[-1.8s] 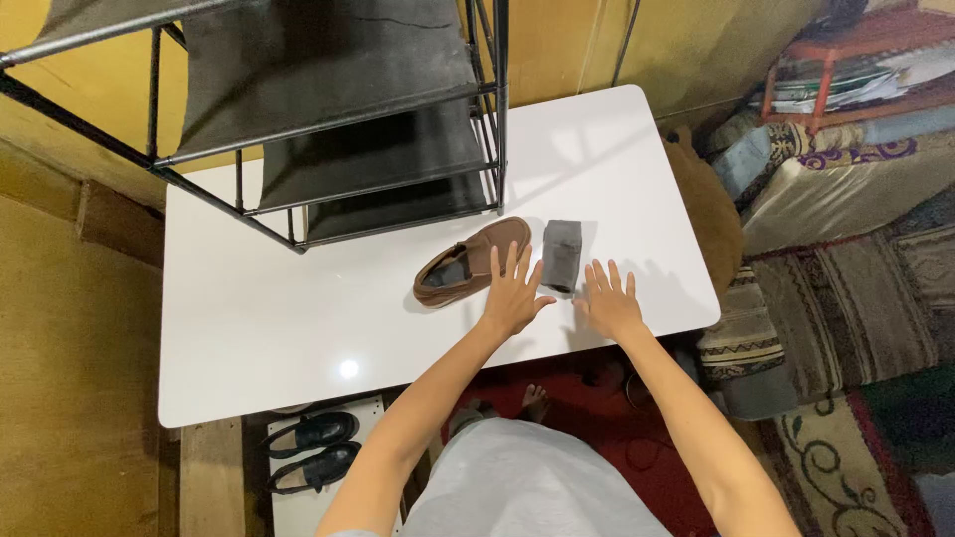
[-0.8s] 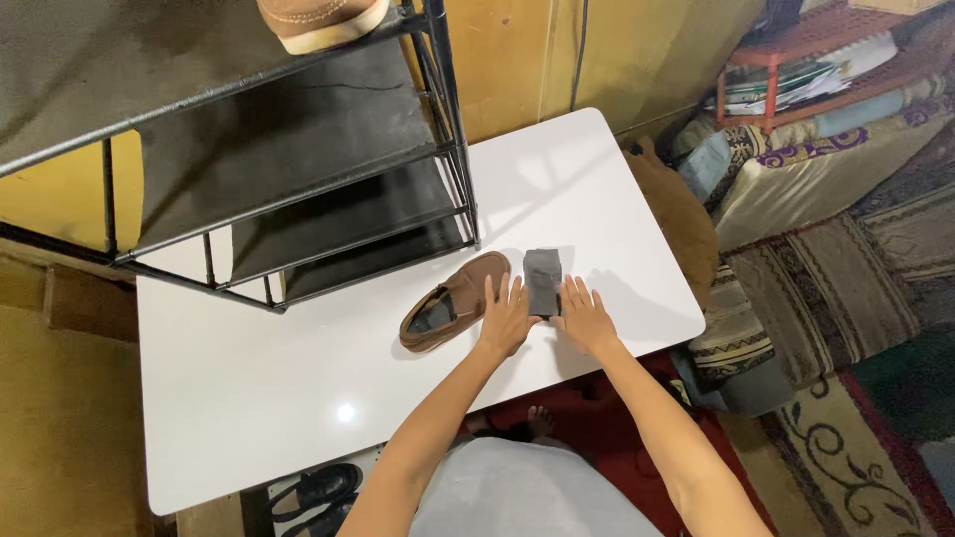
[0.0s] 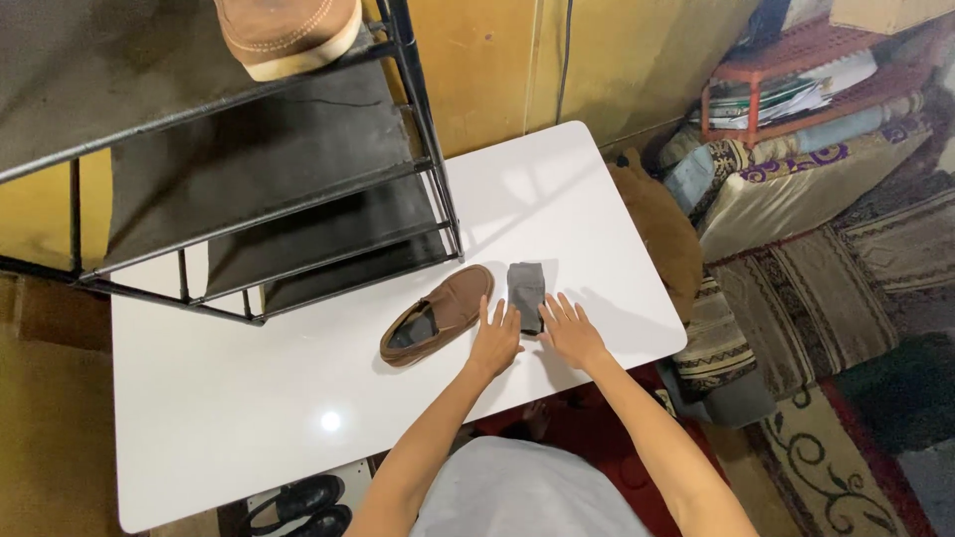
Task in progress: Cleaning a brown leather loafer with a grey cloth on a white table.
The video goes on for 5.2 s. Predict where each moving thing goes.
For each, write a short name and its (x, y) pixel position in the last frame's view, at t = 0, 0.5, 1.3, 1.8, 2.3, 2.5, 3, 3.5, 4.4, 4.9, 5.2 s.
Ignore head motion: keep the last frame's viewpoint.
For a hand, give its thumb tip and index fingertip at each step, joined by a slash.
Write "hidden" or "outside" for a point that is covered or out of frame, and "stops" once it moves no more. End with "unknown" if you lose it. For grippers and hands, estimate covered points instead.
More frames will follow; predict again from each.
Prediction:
grey cloth: (525, 295) (525, 295) (525, 295) (523, 299) (529, 297) (533, 293) (537, 286) (543, 285) (542, 317) (538, 327) (535, 333)
left hand: (521, 350)/(515, 311) (514, 333)/(517, 317) (511, 340)/(518, 318) (513, 332)/(515, 319) (517, 319)/(516, 316) (536, 328)/(523, 299) (534, 305)/(522, 280) (537, 293)/(526, 268) (534, 309)/(531, 306) (532, 322)/(530, 310) (531, 334)/(531, 314)
right hand: (542, 335)/(542, 305) (541, 340)/(536, 312) (544, 345)/(539, 313) (549, 337)/(538, 313) (553, 325)/(547, 317) (555, 323)/(548, 310) (542, 297)/(549, 293) (546, 286)/(546, 255) (546, 306)/(544, 301) (540, 325)/(542, 311) (531, 337)/(542, 317)

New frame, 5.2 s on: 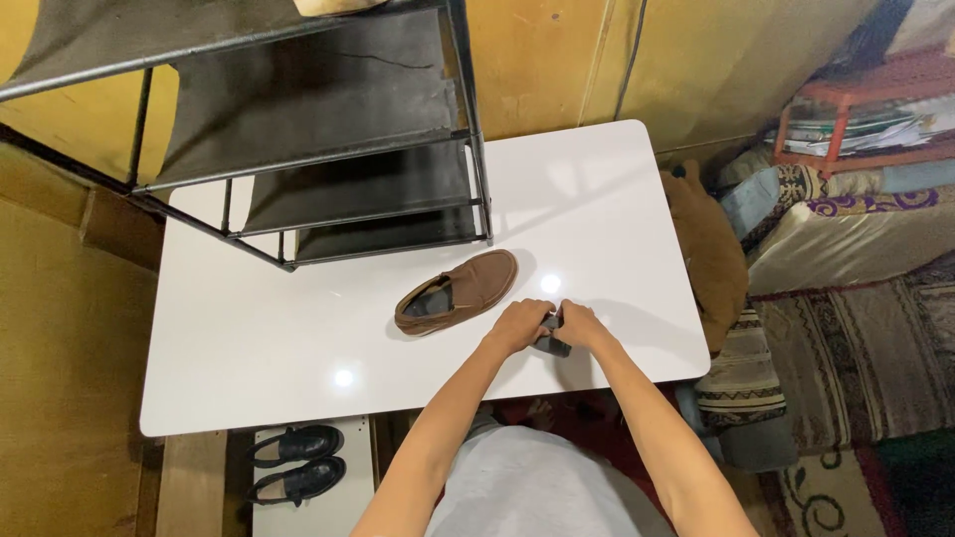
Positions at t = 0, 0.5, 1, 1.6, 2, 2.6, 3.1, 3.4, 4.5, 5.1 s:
brown leather loafer: (457, 292) (461, 297) (459, 299) (453, 314) (446, 320) (446, 312) (448, 313) stops
grey cloth: (551, 333) (531, 318) (524, 326) (503, 279) (483, 291) (471, 301) (487, 287) (447, 296) (452, 301) (490, 282)
left hand: (547, 333)/(550, 313) (477, 336)/(476, 287) (453, 335)/(433, 286) (426, 339)/(447, 303) (441, 364)/(441, 315) (445, 331)/(434, 298) (446, 335)/(436, 302) (435, 335)/(437, 310) (452, 326)/(438, 295) (457, 327)/(441, 295)
right hand: (548, 336)/(563, 319) (541, 333)/(547, 314) (520, 340)/(538, 331) (503, 288)/(523, 259) (485, 310)/(493, 274) (486, 323)/(462, 297) (492, 298)/(507, 273) (453, 319)/(440, 284) (460, 318)/(449, 286) (503, 300)/(500, 269)

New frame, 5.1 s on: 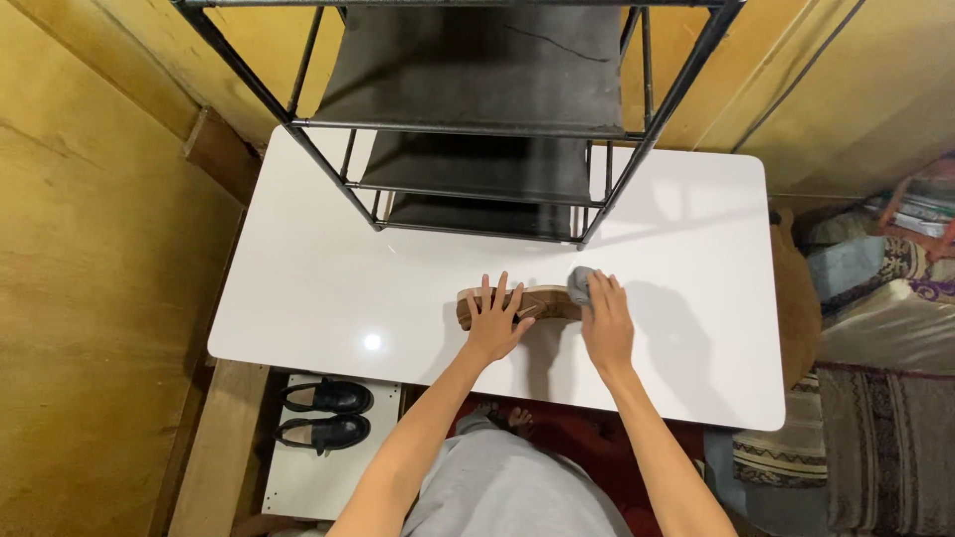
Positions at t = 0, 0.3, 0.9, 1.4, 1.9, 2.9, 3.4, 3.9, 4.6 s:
brown leather loafer: (531, 304) (524, 308) (531, 297) (528, 299) (541, 290) (502, 297) (472, 303) (486, 292) (502, 284)
grey cloth: (582, 285) (541, 299) (600, 295) (607, 317) (617, 294) (539, 278) (501, 297) (509, 272) (526, 265)
left hand: (531, 321)/(520, 286) (529, 323)/(514, 283) (535, 314)/(515, 278) (545, 308)/(522, 277) (569, 280)/(572, 262) (496, 293)/(497, 265) (471, 325)/(483, 264) (506, 311)/(471, 238) (505, 295)/(490, 249)
right hand: (591, 305)/(597, 275) (542, 320)/(542, 287) (597, 306)/(615, 283) (601, 318)/(622, 312) (612, 296)/(637, 286) (533, 285)/(554, 257) (498, 319)/(515, 277) (510, 295)/(521, 253) (521, 283)/(533, 245)

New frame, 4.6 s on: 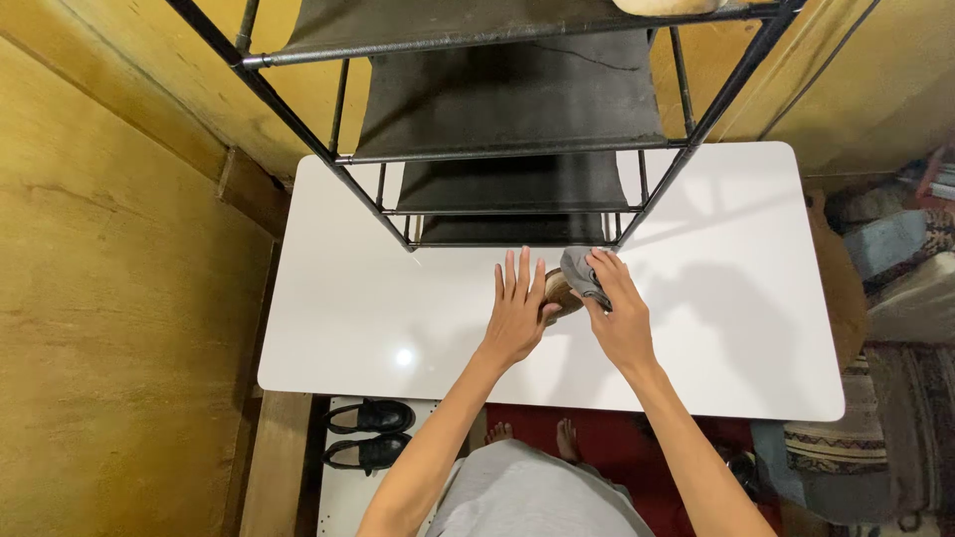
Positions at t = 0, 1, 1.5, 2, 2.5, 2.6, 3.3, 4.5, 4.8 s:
brown leather loafer: (555, 295) (556, 296) (551, 295) (536, 315) (554, 301) (555, 302) (555, 304) (519, 310) (511, 295)
grey cloth: (583, 276) (586, 277) (588, 275) (540, 279) (581, 276) (581, 277) (574, 273) (533, 284) (525, 306)
left hand: (558, 305)/(541, 261) (540, 301)/(540, 269) (535, 298)/(531, 269) (530, 315)/(539, 295) (537, 304)/(532, 277) (535, 305)/(532, 275) (530, 310)/(540, 279) (523, 328)/(504, 250) (513, 325)/(503, 249)
right hand: (579, 294)/(590, 256) (580, 296)/(593, 260) (585, 290)/(594, 256) (540, 310)/(527, 275) (578, 297)/(589, 260) (577, 298)/(587, 260) (566, 290)/(577, 255) (544, 316)/(532, 279) (540, 328)/(524, 300)

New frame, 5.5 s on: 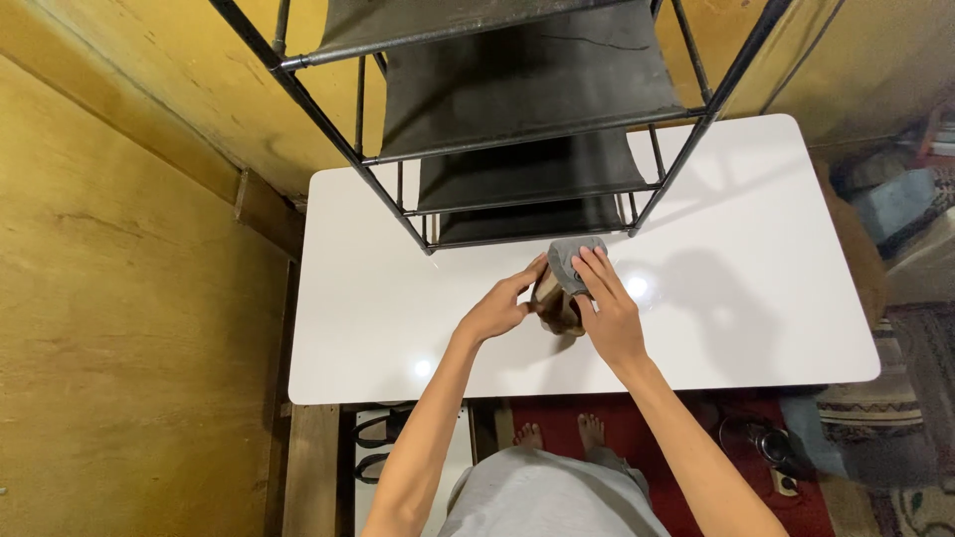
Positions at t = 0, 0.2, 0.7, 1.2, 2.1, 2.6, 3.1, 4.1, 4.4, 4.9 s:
grey cloth: (575, 264) (572, 263) (577, 269) (598, 264) (578, 271) (601, 267) (596, 262) (582, 270) (602, 265) (596, 271)
left hand: (534, 309)/(549, 257) (543, 284)/(543, 249) (556, 280)/(551, 254) (561, 285)/(557, 255) (560, 287)/(558, 257) (566, 291)/(563, 258) (560, 284)/(555, 255) (558, 289)/(554, 259) (565, 288)/(563, 254) (566, 290)/(565, 263)
right hand: (582, 294)/(574, 259) (581, 293)/(575, 257) (586, 296)/(585, 261) (600, 289)/(602, 253) (587, 297)/(588, 263) (605, 291)/(604, 260) (602, 294)/(597, 261) (593, 300)/(583, 272) (612, 292)/(605, 263) (615, 297)/(601, 269)

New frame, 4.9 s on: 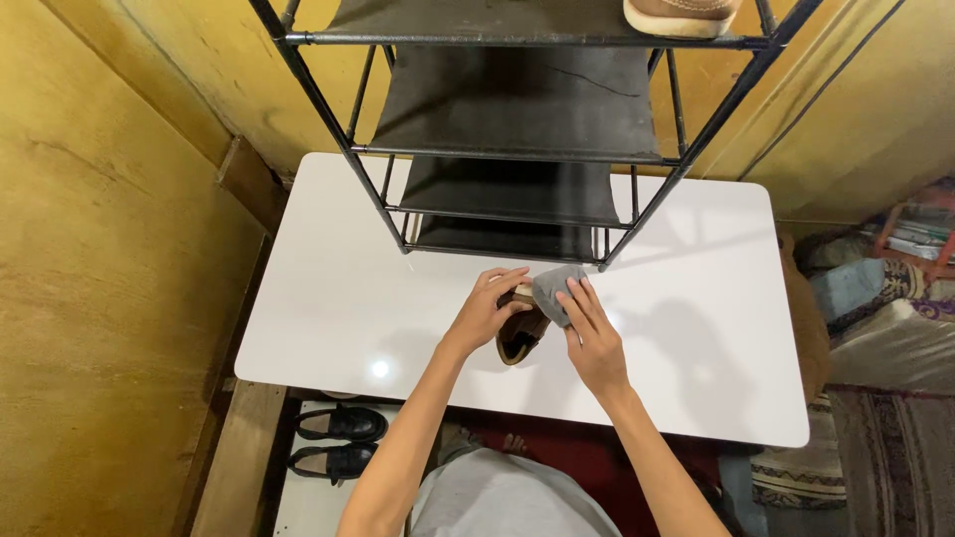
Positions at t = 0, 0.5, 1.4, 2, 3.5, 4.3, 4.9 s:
left hand: (526, 308)/(529, 281) (525, 307)/(529, 282) (518, 306)/(520, 282) (516, 307)/(510, 282) (534, 303)/(531, 273) (528, 296)/(525, 268) (527, 303)/(527, 276)
right hand: (570, 322)/(561, 293) (569, 321)/(568, 291) (561, 327)/(558, 294) (556, 324)/(535, 294) (576, 324)/(577, 290) stops

